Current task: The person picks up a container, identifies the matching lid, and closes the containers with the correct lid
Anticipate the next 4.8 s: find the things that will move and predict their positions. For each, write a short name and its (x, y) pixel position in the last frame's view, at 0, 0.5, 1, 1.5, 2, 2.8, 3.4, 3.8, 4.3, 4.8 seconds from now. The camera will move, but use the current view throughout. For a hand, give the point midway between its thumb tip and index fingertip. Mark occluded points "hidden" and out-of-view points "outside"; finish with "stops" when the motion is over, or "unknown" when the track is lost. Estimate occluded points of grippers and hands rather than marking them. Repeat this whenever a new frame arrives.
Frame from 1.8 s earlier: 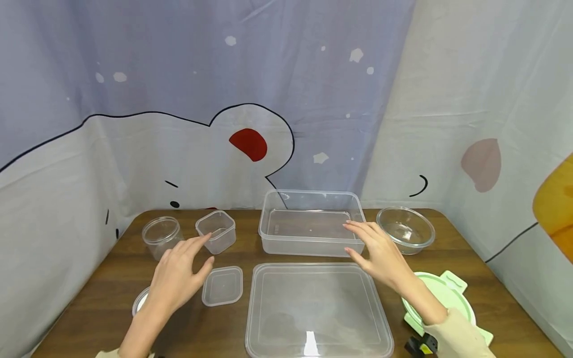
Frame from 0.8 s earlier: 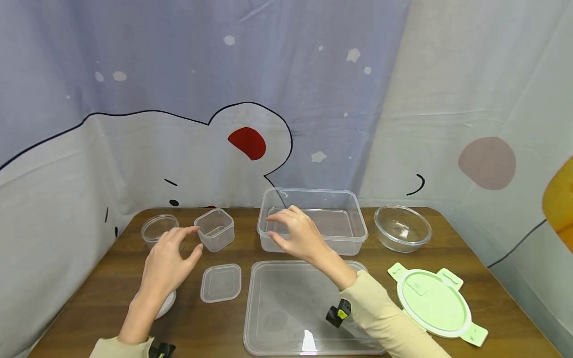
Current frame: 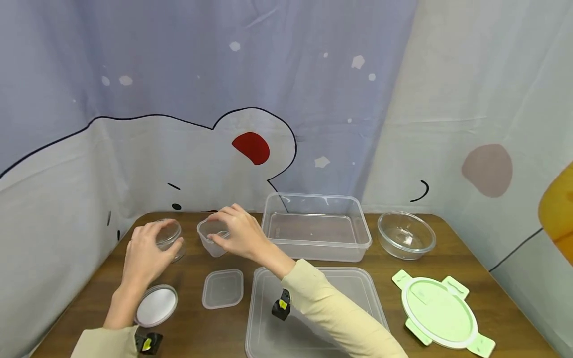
round lid with green and white label: (156, 305) (156, 305) (156, 305) (156, 305) (156, 305) (156, 305) (151, 304) (157, 302) (167, 287) (174, 263)
left hand: (180, 229) (158, 226) (144, 224) (147, 228) (150, 235) (157, 235) (163, 236) (164, 239) (164, 244) (166, 248)
right hand: (210, 227) (190, 232) (172, 242) (163, 262) (161, 284) (159, 302) (155, 303) (162, 302) (171, 288) (181, 264)

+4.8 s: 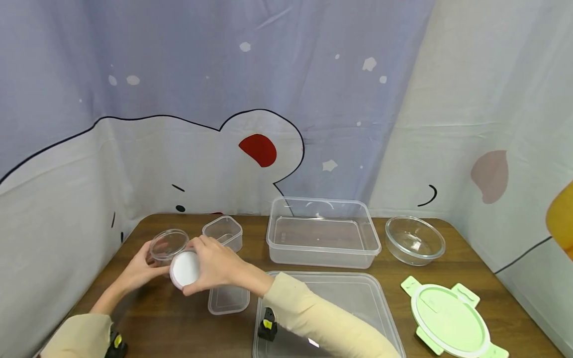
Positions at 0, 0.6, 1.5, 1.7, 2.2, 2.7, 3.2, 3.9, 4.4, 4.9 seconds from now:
clear round plastic jar: (171, 250) (174, 255) (180, 263) stops
round lid with green and white label: (186, 271) (188, 241) (180, 241) (178, 242) (178, 248) stops
right hand: (187, 268) (186, 240) (182, 239) (180, 239) (182, 247) (182, 249) (181, 249) (175, 247) (171, 253) (172, 253)

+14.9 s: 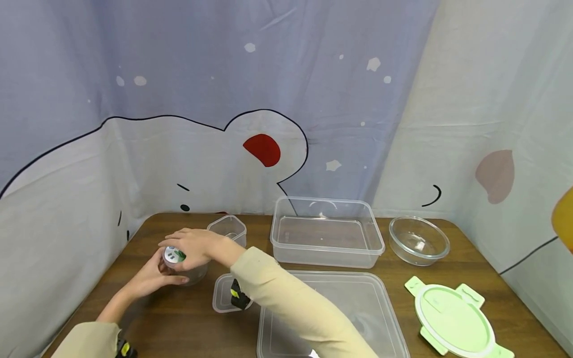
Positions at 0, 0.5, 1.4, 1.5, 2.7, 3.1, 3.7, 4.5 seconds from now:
clear round plastic jar: (184, 264) (184, 264) (184, 264) (184, 264) (176, 262) (171, 259) (168, 257) (166, 256)
round lid with green and white label: (180, 252) (179, 252) (179, 253) (179, 253) (171, 249) (168, 247) (164, 244) (164, 244)
left hand: (182, 256) (184, 258) (183, 258) (183, 258) (178, 256) (172, 256) (157, 253) (203, 240)
right hand: (167, 255) (170, 256) (172, 255) (172, 256) (171, 255) (176, 254) (195, 247) (225, 255)

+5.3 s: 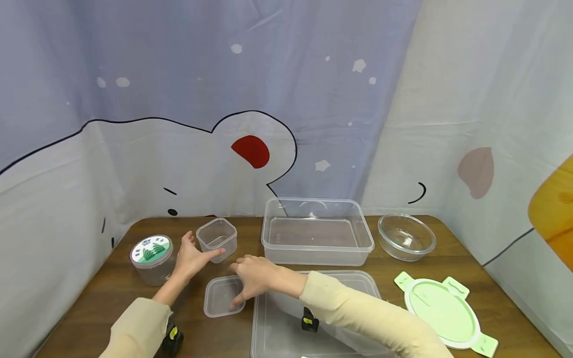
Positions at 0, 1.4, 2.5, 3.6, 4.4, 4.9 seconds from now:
small clear square container: (218, 240) (211, 246) (217, 258) hidden (219, 259) (220, 260)
small clear square lid: (225, 296) (226, 290) (233, 227) (218, 221) (215, 226) (218, 243)
left hand: (208, 239) (202, 249) (207, 257) unknown
right hand: (232, 286) (231, 286) (237, 226) (226, 209) (221, 216) (223, 235)

